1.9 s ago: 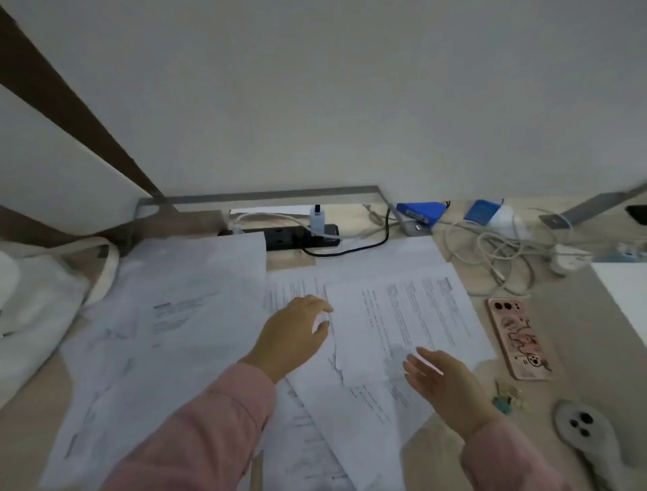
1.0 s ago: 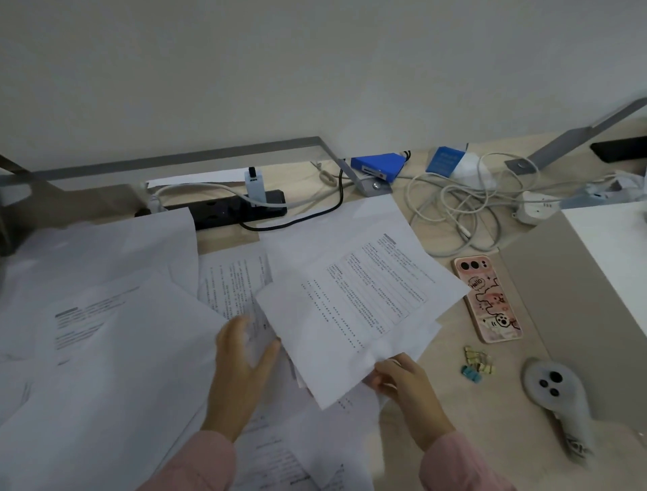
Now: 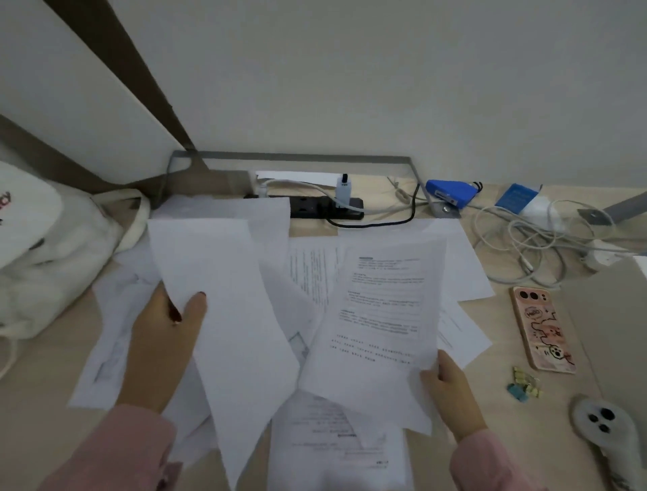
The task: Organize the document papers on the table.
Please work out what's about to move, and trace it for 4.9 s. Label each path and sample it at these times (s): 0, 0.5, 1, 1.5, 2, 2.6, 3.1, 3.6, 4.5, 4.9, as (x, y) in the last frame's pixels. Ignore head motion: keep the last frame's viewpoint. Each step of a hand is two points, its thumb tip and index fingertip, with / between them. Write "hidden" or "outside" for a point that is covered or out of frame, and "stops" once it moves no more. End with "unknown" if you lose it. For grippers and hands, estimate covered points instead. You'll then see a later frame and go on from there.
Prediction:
printed sheet with boxed paragraphs: (379, 329) (376, 367) hidden hidden hidden hidden hidden hidden hidden hidden
second sheet with boxed paragraphs: (231, 329) (308, 348) (330, 357) (346, 366) (298, 377) (298, 383) (267, 372) hidden hidden hidden
third sheet with boxed paragraphs: (457, 334) (457, 334) (457, 334) (457, 334) (457, 334) (449, 296) (348, 339) (318, 368) (319, 375) (311, 391)
densely printed sheet: (450, 258) (450, 258) (450, 258) (450, 258) (450, 258) (450, 258) (450, 258) (450, 258) (419, 282) (405, 313)
left hand: (204, 288)/(207, 279) (362, 319)/(349, 300) (282, 356)/(259, 330) (285, 355)/(279, 343) (253, 369)/(261, 367) (251, 381)/(256, 375) (260, 364)/(268, 367) (270, 379)/(271, 371) (269, 387)/(272, 379) (276, 400)/(281, 384)
right hand: (423, 373)/(413, 362) (397, 391)/(375, 356) (373, 378)/(381, 359) (392, 399)/(375, 370) (432, 373)/(433, 376) (473, 323)/(463, 312) (404, 333)/(391, 324) (398, 316)/(402, 287) (426, 284)/(420, 290) (437, 306)/(409, 297)

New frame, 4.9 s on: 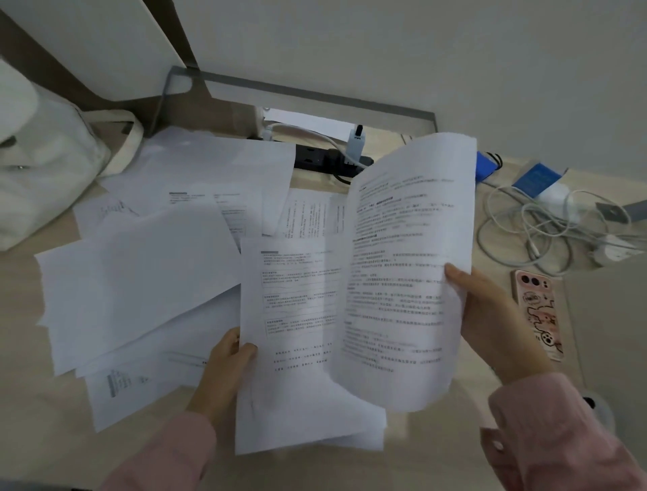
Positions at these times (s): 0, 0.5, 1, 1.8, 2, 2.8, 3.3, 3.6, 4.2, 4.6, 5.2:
densely printed sheet: (404, 273) (334, 365) (299, 356) (301, 350) (301, 350) (301, 350) (301, 350) hidden hidden hidden hidden
second densely printed sheet: (139, 283) (139, 283) (139, 283) (145, 283) (146, 282) (140, 218) (295, 302) (306, 351) (299, 346) (229, 287) (203, 277)
fourth sheet with boxed paragraphs: (224, 205) (224, 205) (224, 205) (224, 205) (224, 205) (224, 205) (224, 205) (224, 205) (224, 205) (224, 205) (222, 191)
left hand: (256, 346)/(263, 332) (275, 334)/(273, 338) (245, 340)/(245, 330) (154, 331)/(160, 308) (171, 368)/(161, 324) (83, 233)/(116, 215) (219, 280)/(227, 267) (237, 323)/(217, 306) (248, 320)/(251, 317) (173, 266)/(179, 264) (162, 258)/(160, 254)
right hand: (444, 267)/(414, 254) (378, 340)/(368, 333) (278, 308)/(283, 279) (248, 325)/(259, 284) (248, 324)/(259, 284) (245, 264)/(251, 255) (355, 305)/(346, 305) (356, 345)/(355, 352) (337, 336)/(335, 333) (284, 280)/(284, 269) (257, 254)/(265, 247)

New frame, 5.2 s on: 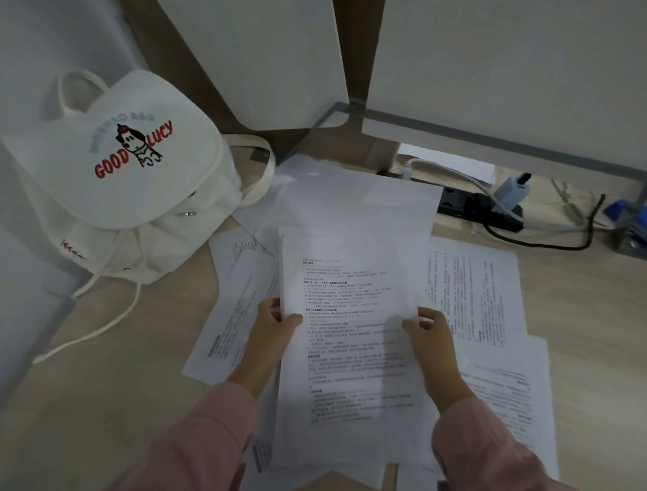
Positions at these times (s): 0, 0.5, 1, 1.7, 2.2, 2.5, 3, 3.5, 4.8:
second densely printed sheet: (352, 344) (447, 284) (510, 333) (580, 472) (596, 468) stops
fourth sheet with boxed paragraphs: (349, 231) (576, 139) hidden hidden hidden hidden hidden hidden hidden
third densely printed sheet: (500, 405) (500, 405) (500, 405) (500, 405) (500, 405) (500, 405) (500, 405) (450, 437) (404, 375)
left hand: (307, 315)/(297, 306) (376, 283)/(397, 271) (453, 361)/(470, 330) (572, 439)/(587, 442) (507, 452)/(496, 415) outside/(402, 446) outside/(403, 475) outside (597, 442)/(582, 410)
right hand: (405, 319)/(408, 309) (520, 325)/(514, 296) (611, 413)/(610, 385) outside outside (546, 477)/(565, 429) (528, 489)/(535, 440) (556, 484)/(543, 430) (570, 407)/(581, 405)

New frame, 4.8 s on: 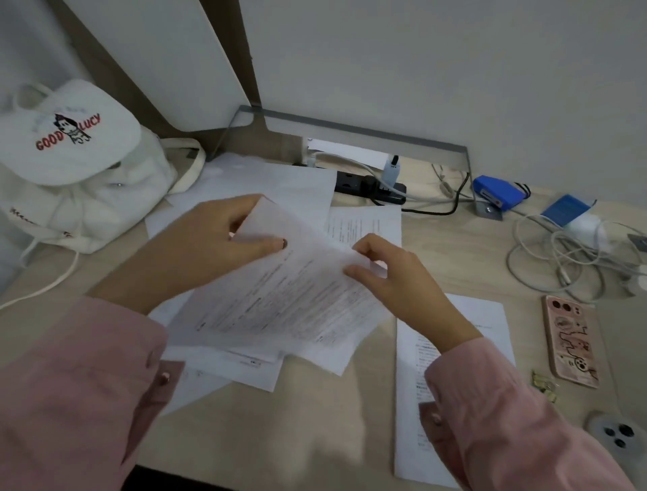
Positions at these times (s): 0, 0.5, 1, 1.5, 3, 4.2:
third densely printed sheet: (283, 294) (290, 287) (253, 290) (259, 294) (204, 294) (219, 302)
fourth densely printed sheet: (364, 225) (364, 225) (356, 254) (380, 235) (363, 251) (363, 251)
fifth sheet with boxed paragraphs: (268, 187) (268, 187) (268, 187) (268, 187) (268, 187) (229, 186)
left hand: (293, 238)/(295, 229) (259, 256)/(264, 249) (223, 271)/(227, 265) (230, 274)/(232, 267) (170, 291)/(175, 281) (180, 307)/(190, 293)
right hand: (344, 266)/(350, 263) (346, 268)/(342, 272) (377, 261)/(405, 257) (424, 233)/(418, 230) (314, 241)/(330, 238) (295, 242)/(272, 235)

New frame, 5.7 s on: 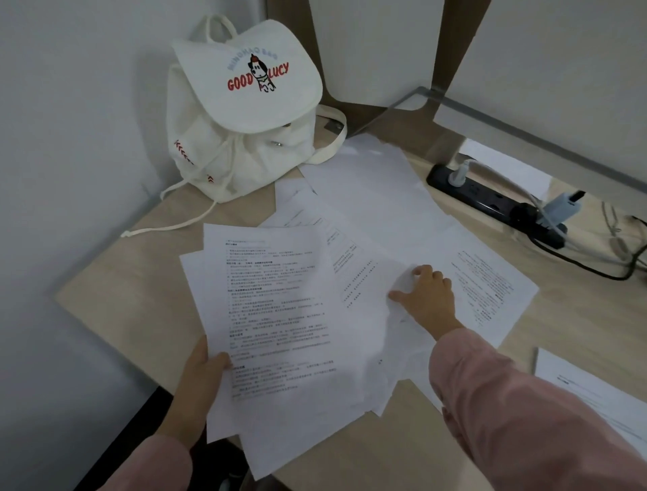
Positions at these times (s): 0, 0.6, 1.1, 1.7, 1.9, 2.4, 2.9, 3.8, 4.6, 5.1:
third densely printed sheet: (288, 334) (306, 332) (322, 335) (338, 232) (349, 184) hidden hidden hidden hidden hidden
fifth sheet with boxed paragraphs: hidden (454, 197) (378, 310) (396, 291) (445, 240) (427, 284) (473, 349) (528, 470) (569, 429) (569, 429)
sixth sheet with boxed paragraphs: (349, 268) (222, 267) hidden hidden hidden hidden hidden hidden hidden hidden
left hand: (233, 356)/(240, 328) (250, 333)/(259, 319) (322, 309)/(338, 311) (355, 321)/(372, 290) (375, 290)/(382, 261) (403, 291)/(399, 257) (468, 344)/(484, 338) (580, 470)/(558, 424) (478, 369)/(483, 348) (310, 258)/(303, 232)
right hand: (390, 291)/(416, 271) (544, 253)/(542, 238) (461, 374)/(455, 364) (474, 327)/(483, 304) (532, 310)/(526, 282) (527, 335)/(526, 312) (578, 419)/(560, 397) outside (582, 399)/(583, 381) (363, 258)/(385, 234)

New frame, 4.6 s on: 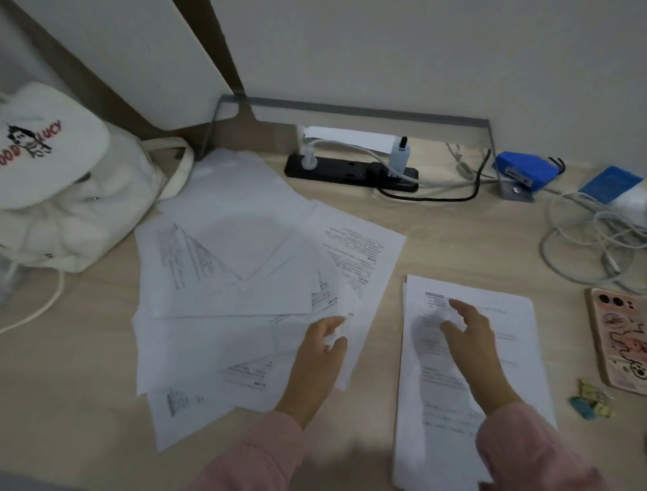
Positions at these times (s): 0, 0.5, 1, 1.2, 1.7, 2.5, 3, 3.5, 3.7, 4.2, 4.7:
fifth densely printed sheet: (238, 211) (238, 211) (236, 203) (232, 201) (281, 152) (321, 277) (346, 243) (298, 287) (279, 308) (292, 325) (295, 333)
sixth densely printed sheet: (197, 271) (197, 271) (197, 256) (203, 250) (204, 262) (190, 302) (139, 301) (154, 331) stops
left hand: (343, 333)/(347, 311) (173, 293)/(162, 270) (173, 335)/(174, 302) (161, 325)/(176, 293) (132, 267)/(160, 263) (135, 360)/(135, 351) (108, 366)/(118, 352) (228, 384)/(261, 416) (199, 349)/(220, 353) (221, 368)/(235, 365) (228, 359)/(240, 359)
right hand: (443, 319)/(446, 302) (225, 273)/(245, 240) (247, 256)/(238, 246) (261, 219)/(256, 219) (330, 191)/(314, 180) (366, 325)/(364, 316) (384, 310)/(378, 298) (356, 338)/(349, 318) (342, 347)/(339, 333) (376, 334)/(361, 332) (375, 340)/(376, 350)

